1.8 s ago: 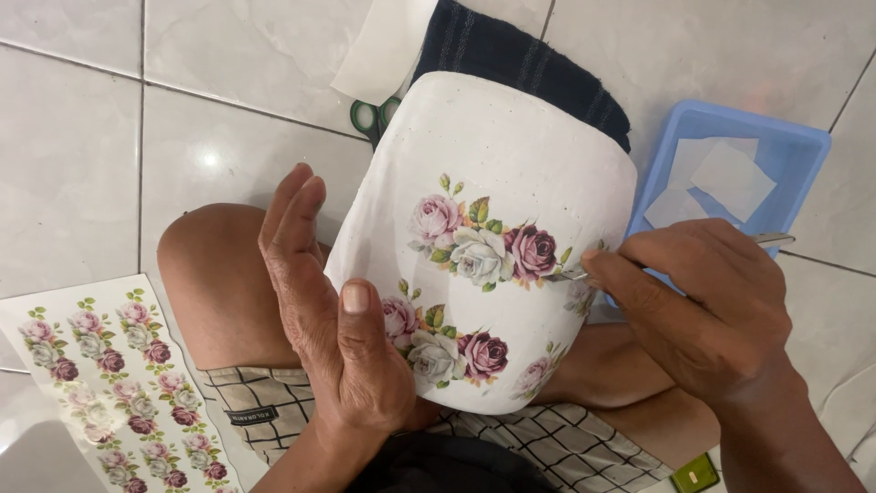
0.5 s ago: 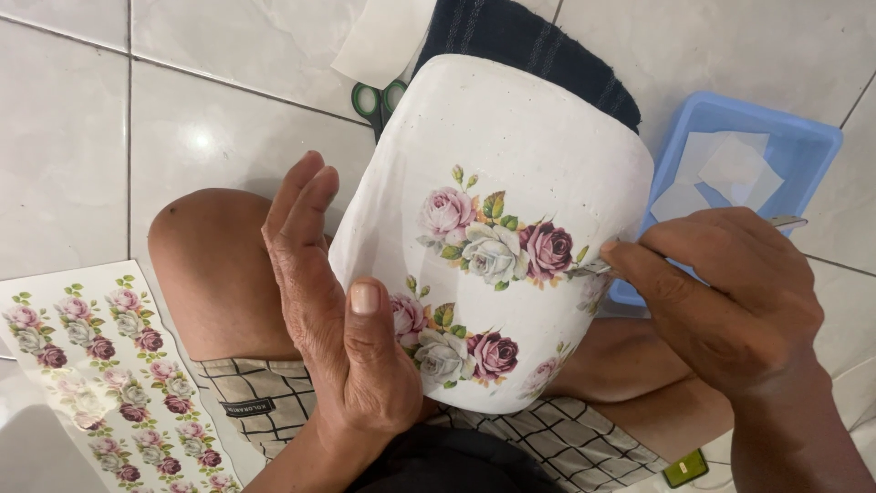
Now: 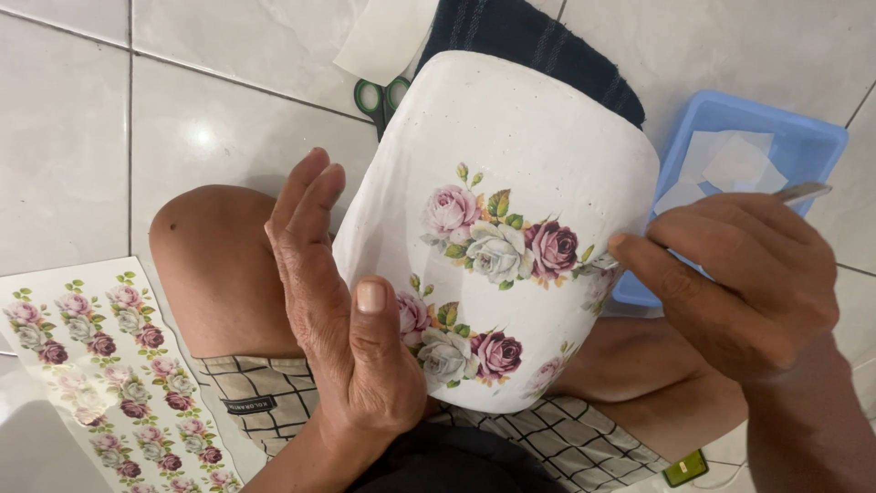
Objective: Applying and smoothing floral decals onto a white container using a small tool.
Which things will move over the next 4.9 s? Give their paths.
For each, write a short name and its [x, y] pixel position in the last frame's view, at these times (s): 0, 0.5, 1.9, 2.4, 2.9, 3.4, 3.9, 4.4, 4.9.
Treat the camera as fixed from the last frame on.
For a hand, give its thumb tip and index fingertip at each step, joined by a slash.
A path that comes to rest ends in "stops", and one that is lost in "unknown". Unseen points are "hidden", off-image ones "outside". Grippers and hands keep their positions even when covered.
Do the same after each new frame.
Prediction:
white container with rose decals: [497, 229] [489, 230] [504, 258] [504, 274] [487, 245] [479, 240] stops
slim metal craft knife: [705, 229] [691, 165] [643, 350] [722, 280] [789, 175] [690, 162] [688, 161] stops
left hand: [364, 284]/[330, 169] [361, 283]/[324, 174] [405, 289]/[350, 187] [587, 428]/[524, 286] [619, 394]/[585, 284] [615, 389]/[585, 280] stops
right hand: [653, 260]/[627, 244] [623, 223]/[622, 233] [627, 294]/[595, 273] [720, 274]/[695, 265] [694, 203]/[648, 231] [619, 209]/[608, 241] [626, 212]/[603, 239] stops

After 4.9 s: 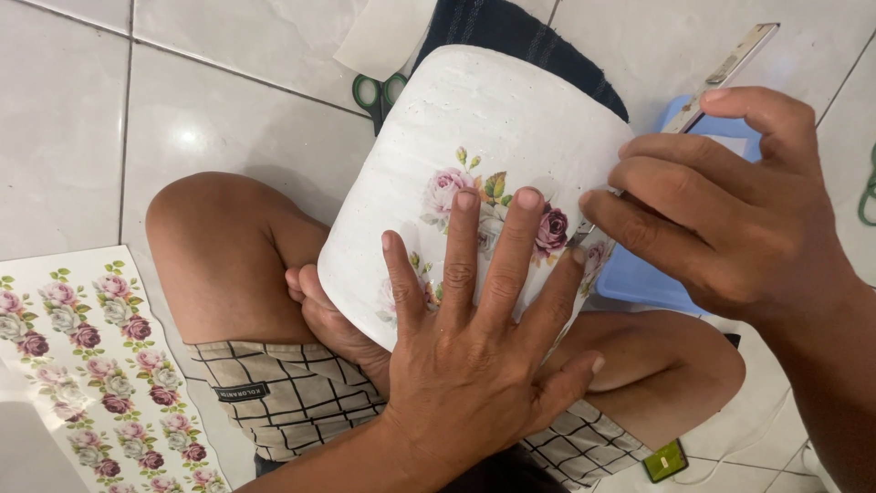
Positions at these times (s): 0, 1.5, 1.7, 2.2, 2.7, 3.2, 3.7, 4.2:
slim metal craft knife: [673, 130] [662, 278] [633, 296] [627, 296] [624, 297] [622, 301] [611, 305] [638, 284]
left hand: [608, 348]/[577, 249] [597, 359]/[578, 264] [594, 346]/[562, 247] [585, 333]/[558, 251] [586, 328]/[557, 247] [582, 326]/[557, 246] [562, 326]/[556, 246] [566, 327]/[560, 246]
right hand: [617, 181]/[598, 205] [629, 258]/[648, 245] [609, 275]/[615, 261] [598, 271]/[605, 258] [598, 273]/[604, 258] [597, 273]/[603, 257] [593, 278]/[594, 271] [610, 271]/[627, 252]

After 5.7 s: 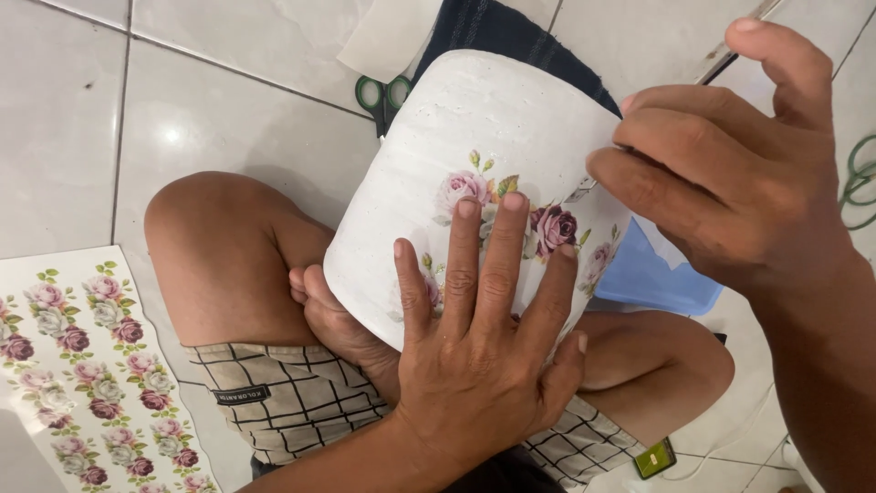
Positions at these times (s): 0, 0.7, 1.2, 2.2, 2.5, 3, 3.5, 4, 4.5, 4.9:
slim metal craft knife: [675, 111] [671, 103] [660, 97] [700, 193] [639, 245] [634, 253] [622, 266] [619, 264] [618, 269] [628, 262]
left hand: [581, 328]/[567, 251] [578, 326]/[564, 249] [575, 328]/[564, 254] [574, 329]/[562, 253] [575, 325]/[564, 250] [573, 326]/[564, 251] [564, 326]/[561, 252] [563, 326]/[561, 249] [561, 323]/[561, 250] [557, 322]/[560, 251]
right hand: [646, 109]/[614, 167] [623, 119]/[606, 171] [622, 114]/[602, 171] [657, 172]/[646, 188] [632, 224]/[611, 219] [619, 234]/[616, 213] [604, 239]/[597, 223] [600, 238]/[596, 220] [603, 240]/[597, 227] [612, 244]/[600, 226]

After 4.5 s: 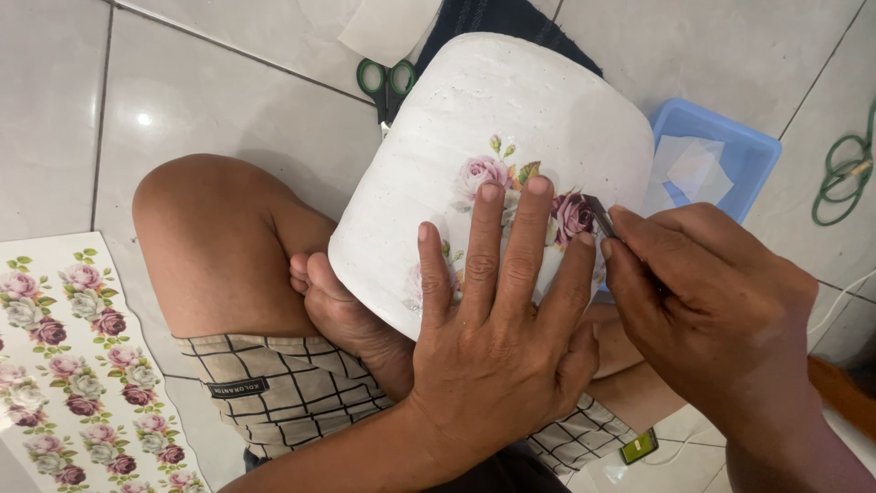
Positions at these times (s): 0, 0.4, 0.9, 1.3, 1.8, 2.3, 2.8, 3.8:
slim metal craft knife: [637, 257] [645, 250] [665, 227] [666, 220] [669, 221] [663, 240] [647, 265] [661, 248]
right hand: [621, 228]/[616, 215] [628, 233]/[618, 214] [645, 197]/[630, 203] [656, 194]/[630, 201] [652, 198]/[637, 201] [639, 216]/[634, 205] [626, 231]/[622, 221] [636, 222]/[630, 210]

